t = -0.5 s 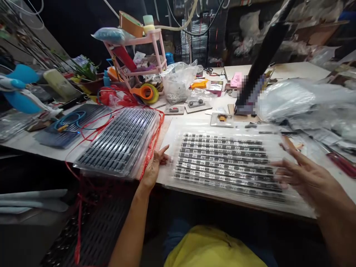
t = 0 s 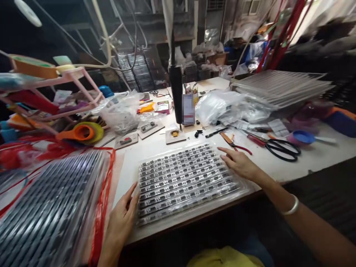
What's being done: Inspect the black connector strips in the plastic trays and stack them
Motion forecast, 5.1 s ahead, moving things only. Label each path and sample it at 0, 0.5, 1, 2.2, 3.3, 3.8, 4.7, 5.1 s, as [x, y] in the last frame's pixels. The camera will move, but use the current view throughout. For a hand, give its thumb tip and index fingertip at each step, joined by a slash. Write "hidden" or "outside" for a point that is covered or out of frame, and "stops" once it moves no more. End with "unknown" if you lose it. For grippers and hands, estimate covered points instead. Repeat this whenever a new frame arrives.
tray of black connector strips: [184, 182] [180, 183] [190, 195] [187, 176] [186, 184] stops
clear ribbed plastic tray cover: [186, 180] [180, 181] [191, 193] hidden hidden hidden hidden hidden
clear ribbed plastic tray cover: hidden hidden hidden [186, 171] [187, 182] outside [40, 227] [40, 227]
left hand: [138, 192]/[136, 182] [139, 193]/[135, 182] [138, 237]/[145, 210] [132, 173]/[132, 184] [134, 202]/[135, 191] outside [155, 214]/[142, 193] [151, 208]/[142, 189]
right hand: [221, 154]/[217, 147] [219, 161]/[209, 154] [230, 159]/[219, 154] [213, 147]/[221, 157] [223, 174]/[216, 162] [229, 163]/[224, 156] [226, 166]/[221, 163] [226, 168]/[221, 164]

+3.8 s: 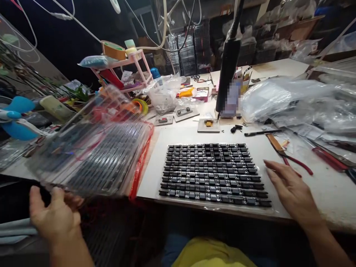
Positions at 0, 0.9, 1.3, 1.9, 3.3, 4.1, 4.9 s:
clear ribbed plastic tray cover: [89, 145] [109, 160] stops
left hand: [68, 181]/[42, 180] [175, 186]/[168, 165] [173, 179]/[169, 162] [182, 166]/[176, 149] [174, 154]/[168, 144] [165, 160]/[164, 152] [166, 163]/[164, 154]
right hand: [269, 171]/[264, 161] [263, 173]/[256, 168] [263, 174]/[256, 168] [263, 177]/[257, 167] [263, 173]/[258, 162] [221, 180]/[217, 154] [240, 160]/[241, 140]

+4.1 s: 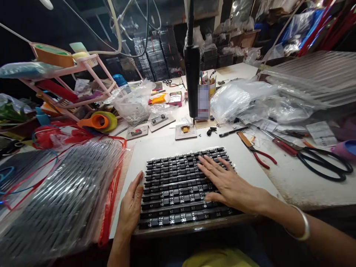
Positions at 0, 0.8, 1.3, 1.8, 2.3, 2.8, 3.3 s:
tray of black connector strips: [188, 188] [193, 186] [193, 186] [191, 187] [192, 188] [193, 189] [191, 181]
left hand: [141, 183]/[141, 172] [142, 187]/[141, 174] [147, 207]/[141, 188] [146, 210]/[139, 191] [156, 224]/[141, 196] [157, 223]/[142, 196] [170, 210]/[165, 185]
right hand: [204, 194]/[197, 164] [219, 167]/[216, 145] [242, 179]/[237, 166] [241, 182]/[237, 169] [242, 182]/[236, 169] [241, 182]/[237, 169] [239, 182]/[233, 165]

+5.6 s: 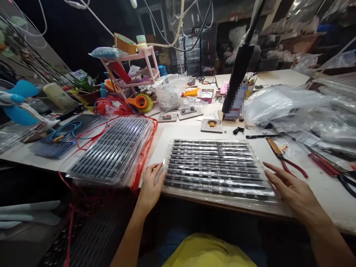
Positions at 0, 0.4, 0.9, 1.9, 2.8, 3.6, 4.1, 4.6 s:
tray of black connector strips: [216, 167] [212, 167] [213, 170] [213, 170] [206, 172] [241, 200] [248, 200] outside
clear ribbed plastic tray cover: [216, 165] [212, 165] [213, 169] [213, 169] [207, 171] [242, 199] [249, 200] outside
tray of black connector strips: [111, 148] [111, 148] [111, 148] [101, 171] [106, 160] stops
left hand: [164, 170]/[162, 163] [173, 154]/[174, 146] [159, 160]/[160, 149] [64, 197]/[67, 189] unknown
right hand: [266, 171]/[264, 164] [259, 165]/[254, 156] [253, 162]/[248, 160] [139, 138]/[142, 140] [171, 144]/[170, 135] outside/[330, 245] outside outside

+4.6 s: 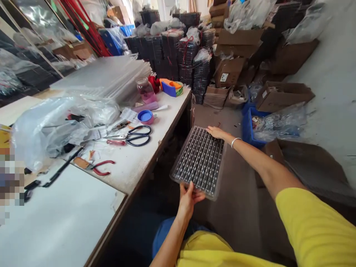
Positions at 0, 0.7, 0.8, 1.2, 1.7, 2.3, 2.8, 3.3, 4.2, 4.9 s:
left hand: [193, 181]/[190, 184] [197, 180]/[201, 181] [196, 181]/[200, 184] outside unknown

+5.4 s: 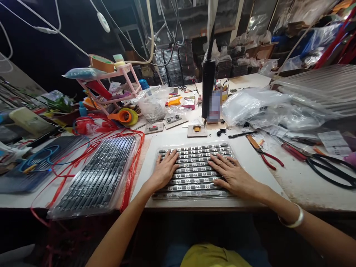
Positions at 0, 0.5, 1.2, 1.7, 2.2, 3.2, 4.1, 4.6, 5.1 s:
clear ribbed plastic tray cover: [196, 171] [199, 172] [229, 149] [260, 164] [274, 163] [323, 163] [340, 162] hidden hidden
left hand: [176, 164]/[177, 153] [152, 174]/[156, 167] [144, 173]/[149, 164] [186, 211]/[190, 205] [206, 216]/[210, 201] [237, 213]/[241, 199] [219, 211]/[230, 200] [168, 201]/[172, 188] [130, 180]/[140, 173]
right hand: [214, 181]/[209, 163] [235, 166]/[235, 158] [278, 166]/[263, 155] [294, 196]/[287, 180] [315, 195]/[307, 180] outside outside unknown

